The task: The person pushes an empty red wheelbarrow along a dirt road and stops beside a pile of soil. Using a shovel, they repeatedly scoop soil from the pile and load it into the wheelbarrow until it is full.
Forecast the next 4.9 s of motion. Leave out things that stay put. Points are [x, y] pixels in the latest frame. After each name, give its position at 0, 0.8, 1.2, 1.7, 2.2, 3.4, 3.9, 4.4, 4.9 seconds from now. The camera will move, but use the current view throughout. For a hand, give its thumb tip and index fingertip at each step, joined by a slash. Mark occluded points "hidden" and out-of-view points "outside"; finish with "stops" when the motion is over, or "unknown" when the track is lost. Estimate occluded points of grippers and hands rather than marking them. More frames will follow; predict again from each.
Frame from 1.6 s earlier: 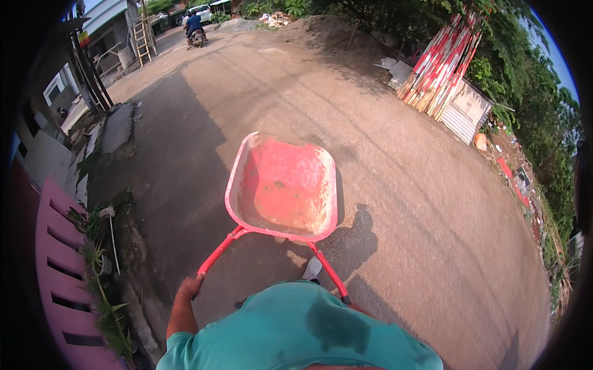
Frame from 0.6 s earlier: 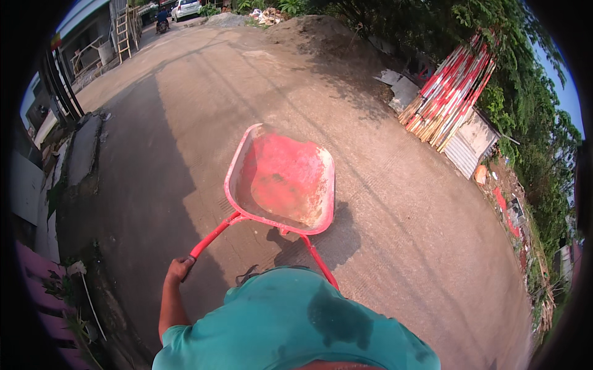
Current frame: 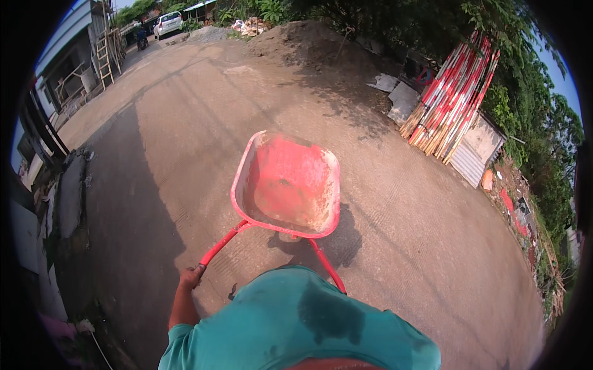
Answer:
red wheelbarrow: [286, 185] [291, 128] [298, 108] [298, 88] [299, 75] [290, 58] [296, 59] [302, 64] [311, 67]
left hand: [201, 266]/[199, 274] [227, 179]/[226, 189] [244, 137]/[239, 146] [256, 104]/[253, 111] [267, 84]/[265, 89] [298, 74]/[300, 79] [322, 75]/[325, 79] [335, 84]/[338, 89] [345, 83]/[346, 88]
right hand: [339, 300]/[343, 301] [343, 203]/[348, 204] [338, 164]/[341, 166] [335, 121]/[338, 123] [333, 95]/[335, 97] [336, 63]/[336, 63] [342, 63]/[342, 63] [352, 73]/[350, 73] [359, 75]/[357, 77]

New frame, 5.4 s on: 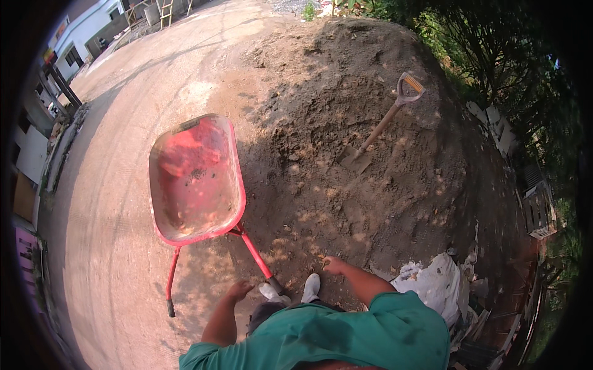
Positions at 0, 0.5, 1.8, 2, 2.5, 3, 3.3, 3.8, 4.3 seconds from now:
wooden shovel with purple grip: [378, 130] [378, 130] [383, 128] [382, 128] [373, 135] [367, 127] [346, 117] [318, 128] [328, 134]
left hand: [253, 286]/[248, 282] [240, 296]/[238, 298] [260, 246]/[259, 249] [213, 197]/[208, 193] [202, 69]/[200, 26] [215, 25]/outside [260, 49]/[268, 18] [298, 109]/[306, 94] [309, 98]/[310, 92]
right hand: [324, 270]/[323, 260] [362, 275]/[364, 274] [395, 121]/[406, 113] [394, 114]/[404, 107] [382, 117]/[387, 114] [362, 111]/[366, 103] [335, 112]/[340, 108] [309, 125]/[312, 116] [340, 144]/[346, 147]

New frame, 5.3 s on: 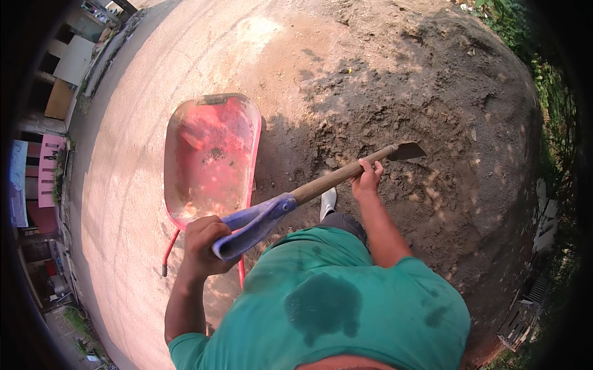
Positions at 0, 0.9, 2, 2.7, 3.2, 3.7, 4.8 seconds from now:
wooden shovel with purple grip: [341, 175] [272, 247] [329, 201] [314, 191] [312, 248] [307, 175] [324, 196]
left hand: [236, 244]/[227, 236] [215, 351]/[218, 352] [300, 305]/[301, 306] [320, 297]/[323, 298] [284, 361]/[287, 364] [266, 266]/[266, 266] [329, 306]/[331, 306]
right hand: [364, 158]/[372, 159] [266, 237]/[268, 239] [319, 188]/[322, 189] [292, 182]/[296, 177] [303, 233]/[305, 234] [310, 154]/[312, 155] [302, 190]/[307, 182]

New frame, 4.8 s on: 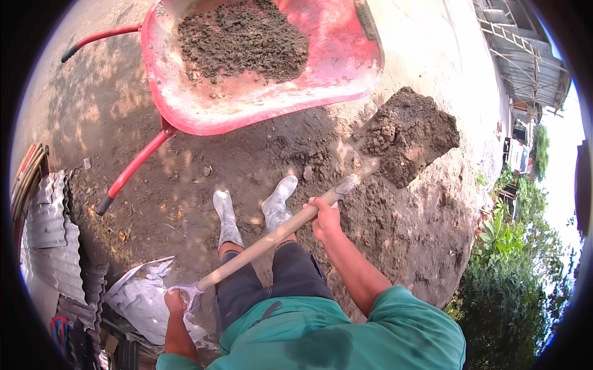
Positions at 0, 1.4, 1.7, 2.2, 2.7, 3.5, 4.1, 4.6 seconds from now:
wooden shovel with purple grip: [304, 216] [257, 172] [265, 179] [298, 234] [294, 206] [189, 210] [281, 199] [293, 235]
left hand: [178, 291]/[180, 292] [117, 242]/[118, 244] [136, 238]/[135, 236] [166, 277]/[166, 278] [186, 299]/[185, 300] [51, 299]/[51, 298] [140, 210]/[140, 212] [154, 288]/[152, 287]
right hand: [312, 199]/[320, 197] [270, 156]/[270, 158] [281, 164]/[280, 166] [319, 213]/[319, 214] [296, 188]/[300, 186] [210, 192]/[208, 196] [298, 188]/[297, 191] [309, 216]/[310, 218]

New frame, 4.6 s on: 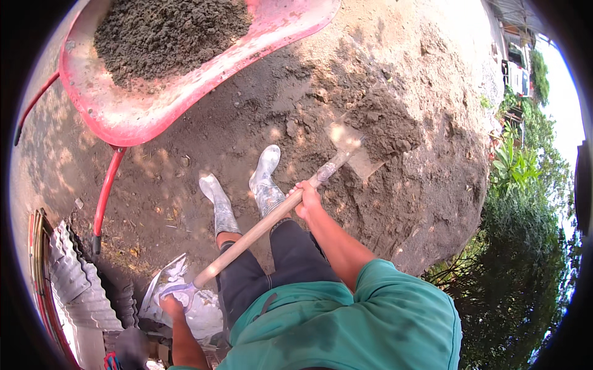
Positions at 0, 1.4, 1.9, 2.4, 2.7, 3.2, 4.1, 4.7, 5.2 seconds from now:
wooden shovel with purple grip: [287, 205] [169, 219] [259, 166] [283, 202] [273, 183] [298, 190] [256, 177] [279, 213] [255, 170]
left hand: [172, 294]/[170, 294] [99, 351]/[96, 354] [139, 244]/[141, 248] [170, 286]/[171, 288] [182, 291]/[185, 293] [174, 278]/[174, 278] [134, 237]/[134, 239] [164, 287]/[163, 286] [182, 302]/[183, 303]
right hand: [297, 184]/[298, 185] [181, 191]/[180, 195] [276, 145]/[276, 147] [297, 176]/[298, 178] [272, 167]/[282, 160] [318, 158]/[320, 159] [274, 154]/[275, 157] [293, 191]/[294, 193] [243, 174]/[258, 160]

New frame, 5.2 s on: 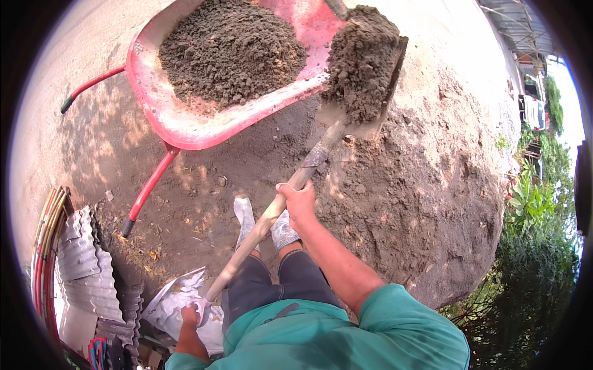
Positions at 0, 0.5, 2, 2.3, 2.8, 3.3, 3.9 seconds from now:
wooden shovel with purple grip: [289, 191] [312, 225] [301, 250] [315, 238] [271, 202] [317, 219] [365, 212]
left hand: [195, 306]/[196, 307] [169, 278]/[168, 278] [165, 272]/[164, 270] [176, 281]/[174, 280] [206, 313]/[207, 312] [164, 281]/[163, 281] [247, 200]/[245, 205]
right hand: [283, 187]/[295, 179] [338, 198]/[338, 201] [321, 235]/[321, 237] [328, 223]/[328, 224] [269, 195]/[281, 184] [333, 201]/[333, 204] [374, 204]/[372, 205]

